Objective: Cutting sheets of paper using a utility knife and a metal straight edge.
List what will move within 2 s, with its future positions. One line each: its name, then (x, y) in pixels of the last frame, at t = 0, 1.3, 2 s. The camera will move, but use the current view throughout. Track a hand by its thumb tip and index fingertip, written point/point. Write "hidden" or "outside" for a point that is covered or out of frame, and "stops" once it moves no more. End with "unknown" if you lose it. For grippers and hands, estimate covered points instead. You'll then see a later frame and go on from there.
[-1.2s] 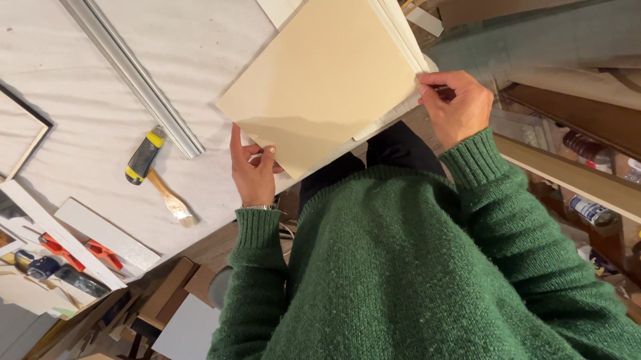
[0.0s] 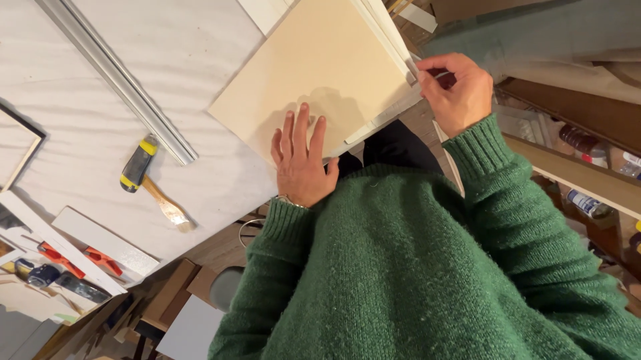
left hand: (332, 160)/(319, 118) (319, 137)/(318, 100) (317, 135)/(316, 98)
right hand: (424, 74)/(423, 66) (424, 92)/(423, 96) (420, 94)/(423, 93)

